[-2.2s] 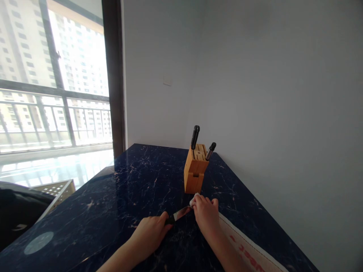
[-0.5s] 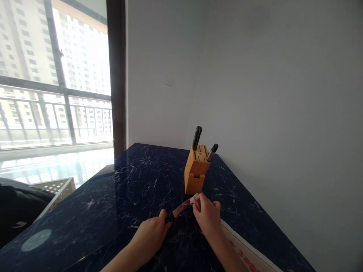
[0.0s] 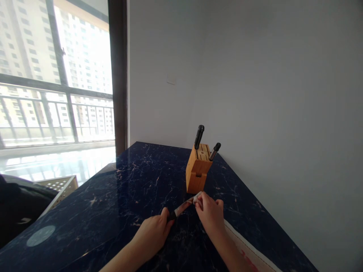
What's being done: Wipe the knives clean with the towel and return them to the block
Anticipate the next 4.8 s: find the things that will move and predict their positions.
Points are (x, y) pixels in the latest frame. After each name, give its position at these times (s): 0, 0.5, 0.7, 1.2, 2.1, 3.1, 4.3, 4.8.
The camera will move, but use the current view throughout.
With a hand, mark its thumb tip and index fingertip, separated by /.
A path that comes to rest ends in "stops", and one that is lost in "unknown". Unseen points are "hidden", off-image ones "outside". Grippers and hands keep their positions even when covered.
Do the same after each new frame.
white towel with red lettering: (243, 249) (237, 247) (229, 245) (229, 245) (232, 244) (237, 244) (227, 243) (239, 245)
right hand: (201, 202)/(198, 202) (191, 205)/(189, 206) (182, 213)/(179, 214) (182, 215)/(178, 215) (187, 207)/(184, 204) (194, 206)/(191, 204) (181, 213)/(177, 215) (196, 204)/(192, 204)

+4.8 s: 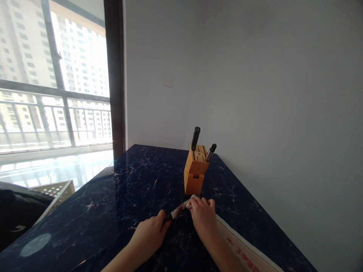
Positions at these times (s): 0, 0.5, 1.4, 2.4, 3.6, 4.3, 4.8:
small black-handled knife: (174, 214) (162, 193) (155, 195) (161, 208) (160, 198) (162, 206) (162, 205)
white towel with red lettering: (237, 245) (221, 235) (231, 239) (222, 236) (234, 240) (230, 239) (223, 237)
left hand: (167, 220)/(165, 222) (162, 196)/(166, 206) (161, 197)/(165, 194) (169, 204)/(177, 210) (162, 196)/(166, 192) (170, 204)/(170, 203) (168, 203)/(169, 201)
right hand: (194, 205)/(190, 206) (175, 218)/(173, 203) (191, 212)/(187, 209) (179, 213)/(175, 214) (181, 208)/(178, 214) (189, 209)/(183, 206) (183, 218)/(176, 218)

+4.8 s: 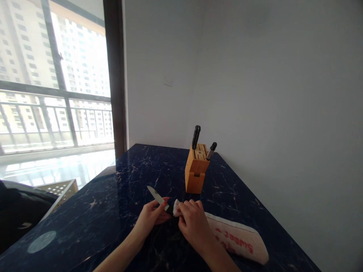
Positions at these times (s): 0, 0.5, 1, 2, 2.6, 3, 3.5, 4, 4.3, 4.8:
small black-handled knife: (163, 203) (156, 197) (161, 195) (213, 145) (208, 148) stops
large knife with black and steel handle: (211, 153) (211, 153) (211, 153) hidden (212, 148) (252, 124) (215, 193) (151, 190) (159, 185) (168, 211)
white towel with red lettering: (224, 233) (222, 231) (210, 231) (210, 231) (210, 231) (210, 231) (210, 231) (219, 230) (222, 231) (242, 237)
left hand: (170, 201)/(170, 199) (161, 195)/(161, 189) (161, 195)/(163, 187) (169, 198)/(176, 210) (170, 199)/(176, 212) (171, 198)/(177, 212) (177, 207)/(185, 218) (156, 189)/(160, 194) (155, 192)/(157, 198) (165, 219)/(160, 220)
right hand: (184, 216)/(178, 215) (183, 220)/(178, 220) (182, 201)/(180, 193) (212, 134)/(216, 134) (206, 152)/(208, 153) (267, 110)/(267, 108) (222, 211)/(228, 204) (182, 216)/(178, 196) (185, 222)/(180, 220) (204, 202)/(201, 199)

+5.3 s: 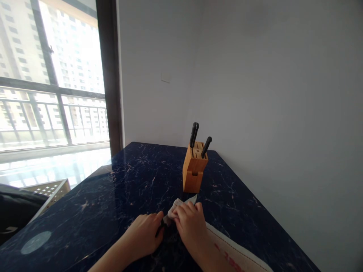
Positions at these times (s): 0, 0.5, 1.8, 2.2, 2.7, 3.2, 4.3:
white towel with red lettering: (226, 247) (226, 247) (228, 247) (232, 247) (234, 247) (239, 242) (219, 239)
right hand: (179, 214)/(176, 217) (177, 215)/(174, 216) (179, 218)/(174, 220) (182, 218)/(177, 218) (192, 206)/(187, 205) (201, 202)/(198, 200) (173, 223)/(168, 223)

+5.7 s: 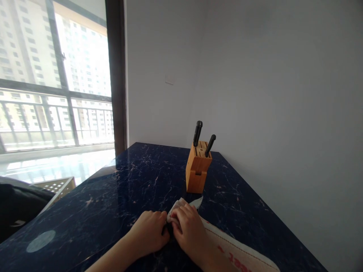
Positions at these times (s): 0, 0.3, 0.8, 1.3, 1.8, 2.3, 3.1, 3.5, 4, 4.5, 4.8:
large knife with black and steel handle: (171, 218) (172, 219) (171, 217) (175, 217) (174, 217) (172, 217) (175, 218) (170, 201) (172, 189) (171, 200) (176, 211)
white towel with red lettering: (226, 245) (227, 245) (224, 245) (243, 242) (237, 242) (226, 243) (247, 243) (249, 243) (245, 241) (243, 245) (236, 243)
left hand: (165, 226)/(164, 226) (165, 226)/(164, 226) (164, 226)/(164, 226) (165, 225)/(163, 226) (164, 225)/(162, 226) (165, 225)/(164, 226) (165, 226)/(164, 226) (160, 209)/(159, 210) (163, 199)/(164, 200) (163, 211)/(164, 206) (170, 219)/(168, 222)
right hand: (177, 222)/(173, 221) (176, 224)/(172, 223) (176, 220)/(171, 220) (203, 199)/(198, 199) (192, 216)/(186, 214) (177, 222)/(170, 223) (206, 200)/(202, 199) (210, 194)/(208, 191) (206, 200)/(201, 198) (200, 207)/(196, 204) (186, 211)/(182, 211)

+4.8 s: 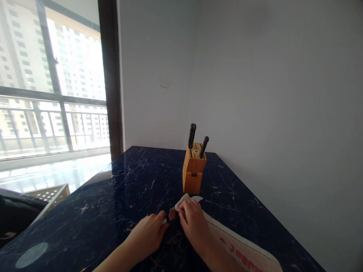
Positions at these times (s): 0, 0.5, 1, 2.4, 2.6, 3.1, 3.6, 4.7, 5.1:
white towel with red lettering: (230, 241) (228, 243) (226, 242) (229, 243) (230, 243) (229, 243) (228, 243) (222, 236) (222, 236)
right hand: (183, 213)/(178, 213) (181, 210)/(177, 212) (180, 215)/(174, 213) (182, 208)/(177, 206) (184, 211)/(177, 208) (184, 219)/(177, 216) (181, 211)/(174, 209) (177, 214)/(171, 214) (178, 217)/(172, 217)

